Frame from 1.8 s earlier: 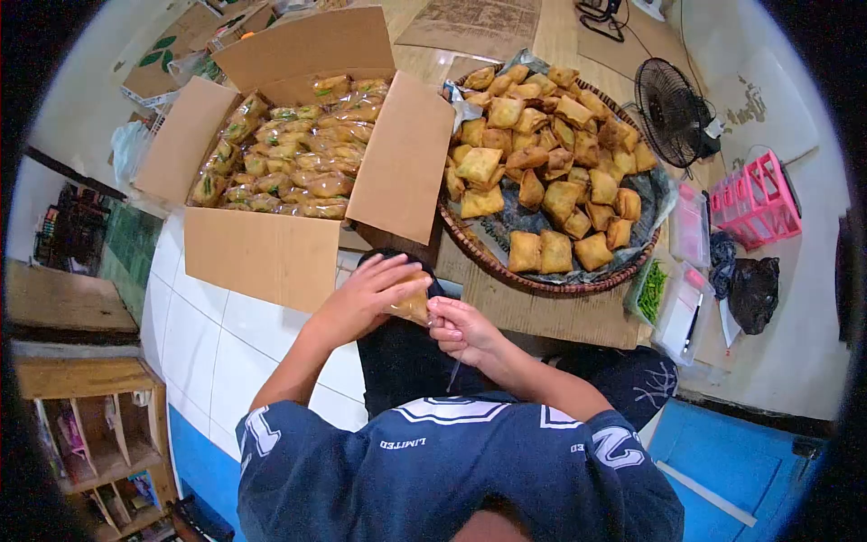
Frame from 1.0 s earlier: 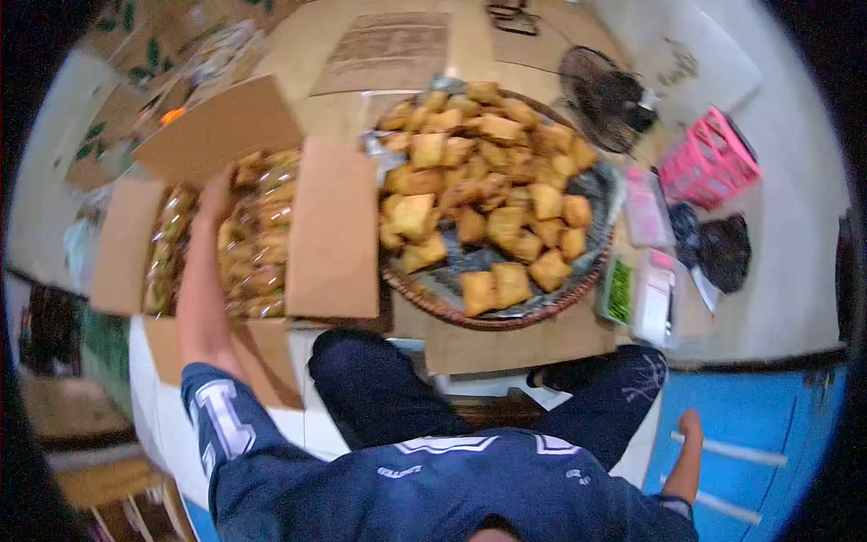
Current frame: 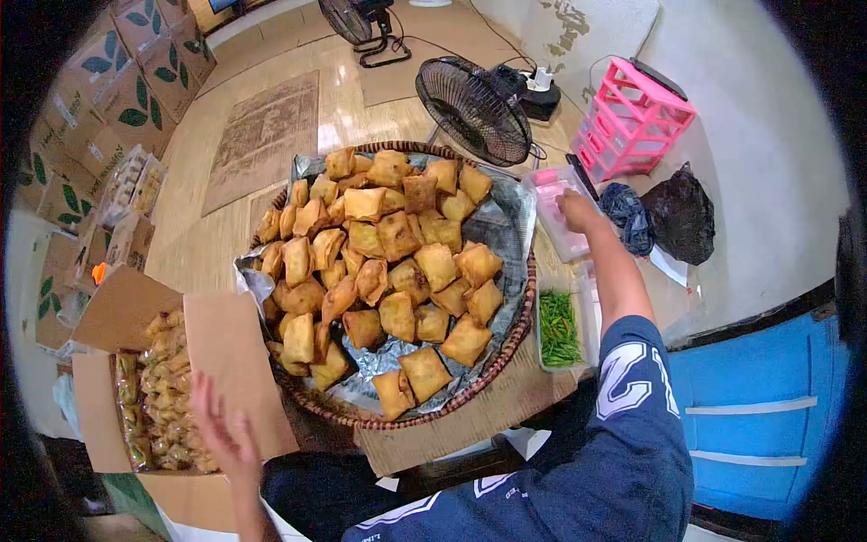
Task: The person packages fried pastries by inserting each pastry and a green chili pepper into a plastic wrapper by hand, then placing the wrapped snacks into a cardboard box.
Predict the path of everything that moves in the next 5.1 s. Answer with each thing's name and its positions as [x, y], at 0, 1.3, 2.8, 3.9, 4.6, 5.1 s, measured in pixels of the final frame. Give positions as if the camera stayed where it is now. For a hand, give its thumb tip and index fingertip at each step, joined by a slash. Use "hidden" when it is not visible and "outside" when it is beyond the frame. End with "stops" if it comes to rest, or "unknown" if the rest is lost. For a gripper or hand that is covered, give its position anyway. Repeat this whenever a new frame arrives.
square golden fried pastry: [425, 373] [425, 373] [425, 373] [378, 408] [384, 411] [359, 385]
clear plastic wrapper: hidden [587, 203] [344, 391] [374, 419] [382, 413] [365, 398]
left hand: [235, 410]/[202, 379] [361, 370]/[351, 346] [327, 399]/[330, 374] [350, 414]/[370, 391] [363, 400]/[356, 372] [369, 399]/[373, 378]
right hand: [569, 217]/[560, 204] [590, 206]/[586, 206] [415, 370]/[433, 360] [399, 411]/[386, 383] [389, 399]/[371, 387] [376, 390]/[375, 382]

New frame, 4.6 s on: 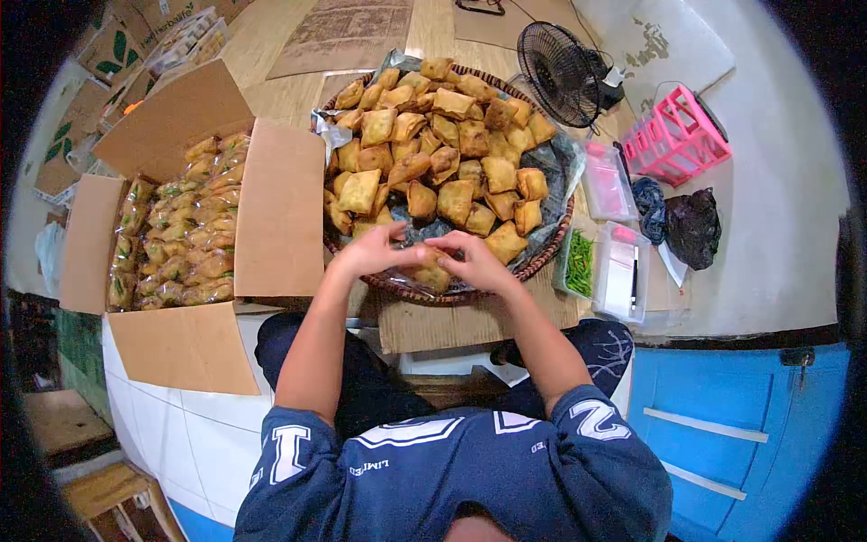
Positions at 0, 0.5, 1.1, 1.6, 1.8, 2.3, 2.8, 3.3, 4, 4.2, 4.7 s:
square golden fried pastry: [429, 272] [435, 226] [440, 250] [450, 233] [460, 252] [467, 269] [462, 272] [453, 279] [434, 271] stops
clear plastic wrapper: [428, 274] [436, 240] [446, 234] [452, 223] [468, 241] [474, 260] [466, 263] [464, 271] [434, 266] [436, 270] [437, 273]
green chili pepper: hidden hidden hidden hidden [586, 244] [480, 265] [474, 273] [465, 298] [447, 289] [442, 290] [437, 291]
thin adhesive backing strip: hidden hidden hidden hidden hidden hidden hidden hidden [517, 250] [600, 301] hidden
left hand: [419, 252]/[411, 231] [438, 243]/[440, 231] [429, 244]/[443, 231] [444, 240]/[447, 215] [457, 264]/[463, 234] [463, 279]/[476, 245] [459, 238]/[466, 235] [463, 242]/[462, 243] [432, 211]/[429, 220] stops
right hand: [441, 261]/[428, 244] [458, 228]/[460, 220] [502, 194]/[502, 187] [587, 258]/[585, 254] [592, 246]/[592, 243] [505, 231]/[488, 248] [490, 268]/[487, 261] [464, 238]/[474, 215] [559, 236]/[556, 237] [618, 299]/[620, 301] [646, 373]/[652, 375]

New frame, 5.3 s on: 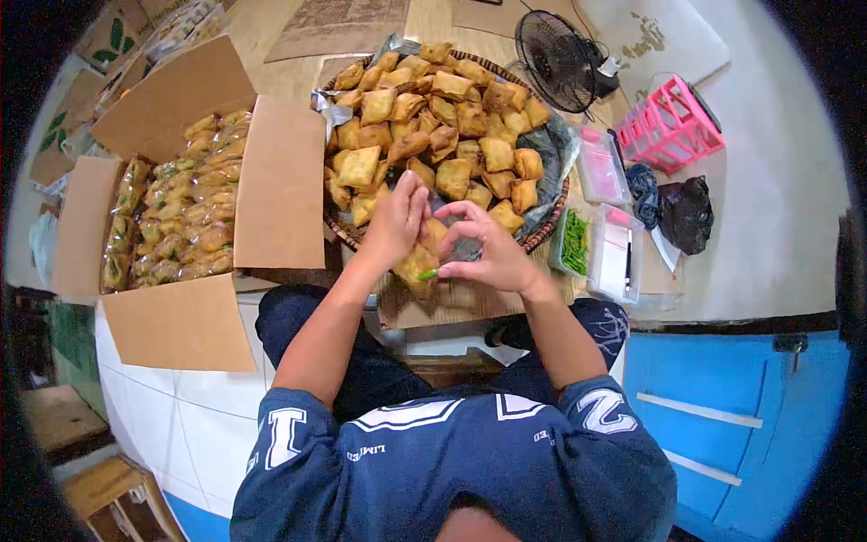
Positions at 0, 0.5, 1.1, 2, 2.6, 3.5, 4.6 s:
square golden fried pastry: [421, 260] [417, 264] [417, 268] [409, 247] [319, 333] [186, 185] hidden
clear plastic wrapper: [421, 257] [417, 261] [418, 266] [410, 242] [319, 337] [186, 185] hidden
green chili pepper: [428, 274] [429, 279] [422, 277] [413, 251] hidden hidden hidden
left hand: [423, 186]/[420, 196] [428, 190]/[425, 197] [432, 193]/[430, 200] [392, 174]/[391, 183] [285, 338]/[279, 339] [177, 191]/[179, 170] [179, 114]/[162, 110]
right hand: [443, 276]/[448, 252] [470, 289]/[467, 269] [455, 297]/[428, 267] [429, 243]/[440, 244] [350, 324]/[355, 307] [612, 169]/[611, 166] [629, 171]/[628, 169]

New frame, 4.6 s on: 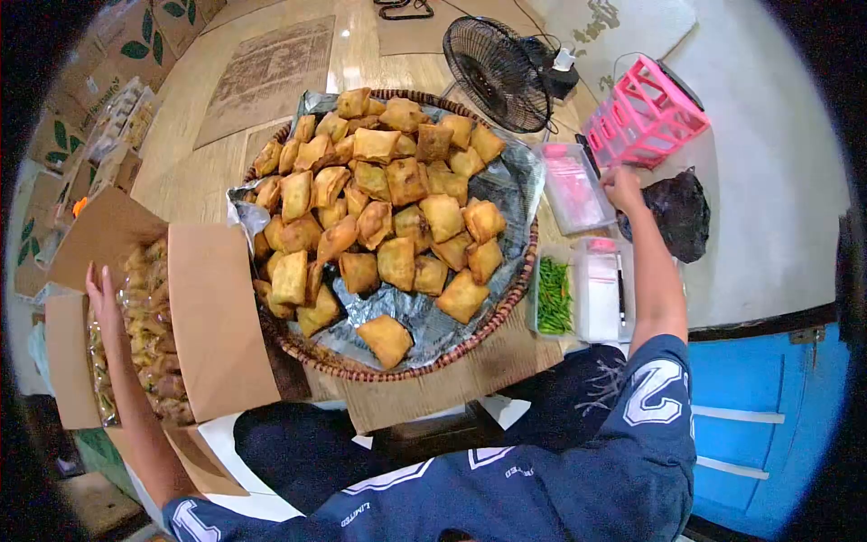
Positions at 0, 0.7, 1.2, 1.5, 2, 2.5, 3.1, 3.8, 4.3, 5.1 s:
square golden fried pastry: [385, 340] [385, 340] [385, 340] [385, 340] [404, 342] [353, 322] [365, 348] [376, 358] [355, 346] [372, 357]
clear plastic wrapper: [588, 191] [400, 390] [345, 347] [321, 359] [356, 353] [371, 361] [374, 361] [378, 365] [361, 351] [375, 361]
left hand: [104, 270]/[92, 262] [304, 341]/[386, 377] [296, 346]/[305, 320] [282, 336]/[287, 307] [330, 346]/[332, 316] [347, 357]/[355, 330] [354, 343]/[366, 323] [353, 356]/[376, 330] [337, 355]/[359, 323] [348, 363]/[371, 332]
right hand: [607, 188]/[605, 186] [422, 379]/[427, 383] [364, 305]/[355, 277] [363, 343]/[375, 322] [412, 339]/[411, 321] [380, 329]/[371, 295] [381, 361]/[376, 340] [404, 369]/[405, 367] [547, 265]/[551, 264] [521, 284]/[522, 279]

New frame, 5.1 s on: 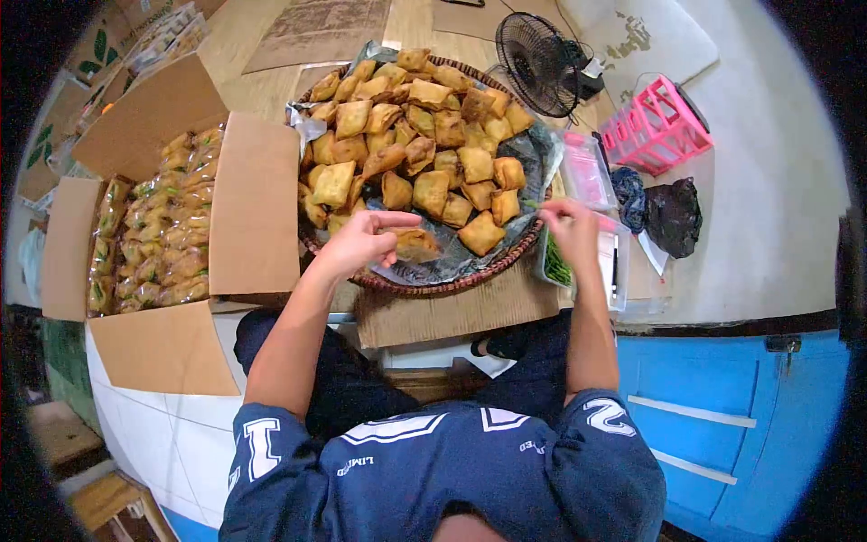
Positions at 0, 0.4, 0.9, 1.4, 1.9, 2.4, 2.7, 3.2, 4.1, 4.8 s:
square golden fried pastry: [413, 245] [394, 256] [387, 249] [404, 245] [396, 248] [401, 260] [398, 262] [436, 292] [414, 274] [376, 312]
clear plastic wrapper: [416, 248] [401, 259] [398, 247] [416, 228] [415, 235] [421, 253] [402, 253] [441, 271] [403, 262] [373, 294]
green chili pepper: [531, 205] [480, 221] [401, 249] [413, 241] [407, 256] [410, 269] [392, 269] [421, 294] [395, 270] [368, 294]
thin adhesive backing strip: hidden hidden hidden hidden hidden hidden [494, 224] [556, 285] [613, 348] hidden
left hand: [393, 243]/[417, 223] [394, 250]/[422, 231] [387, 216]/[408, 210] [401, 197]/[399, 186] [408, 203]/[406, 204] [419, 216]/[414, 218] [402, 200]/[395, 207] [437, 232]/[426, 236] [388, 191]/[385, 201] [360, 208]/[357, 220]
right hand: [544, 212]/[545, 209] [420, 274]/[414, 265] [429, 252]/[426, 242] [443, 226]/[444, 225] [434, 225]/[442, 215] [425, 216]/[423, 218] [522, 207]/[517, 211] [447, 240]/[435, 246] [608, 352]/[609, 353] [379, 297]/[378, 253]

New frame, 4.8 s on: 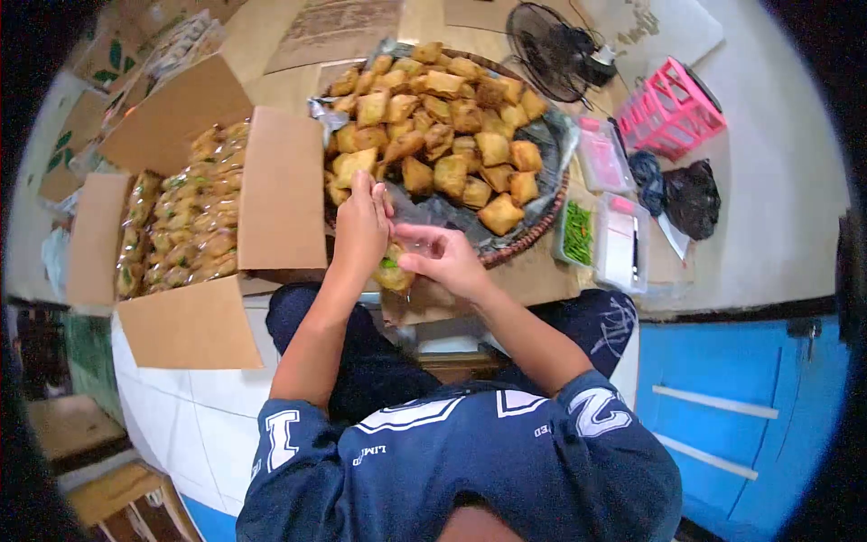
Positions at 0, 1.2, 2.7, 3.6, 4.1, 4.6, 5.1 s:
square golden fried pastry: [393, 268] [184, 265] hidden hidden hidden hidden hidden
square golden fried pastry: [500, 214] [500, 214] [500, 214] [500, 214] [498, 215] [459, 182] [442, 232]
clear plastic wrapper: [393, 263] [184, 261] hidden hidden hidden hidden hidden
clear plastic wrapper: hidden hidden [609, 154] [426, 209] [432, 227] [442, 232] [436, 249]
left hand: [380, 183]/[378, 194] [196, 277]/[172, 251] [418, 184]/[416, 163] [401, 215]/[422, 185] [412, 226]/[420, 207] [421, 229]/[428, 206] [423, 237]/[442, 227]
right hand: [398, 264]/[398, 227] [529, 187]/[524, 197] [616, 148]/[610, 145] [512, 195]/[515, 191] [502, 217]/[526, 206] [473, 189]/[488, 169] [464, 237]/[458, 220]

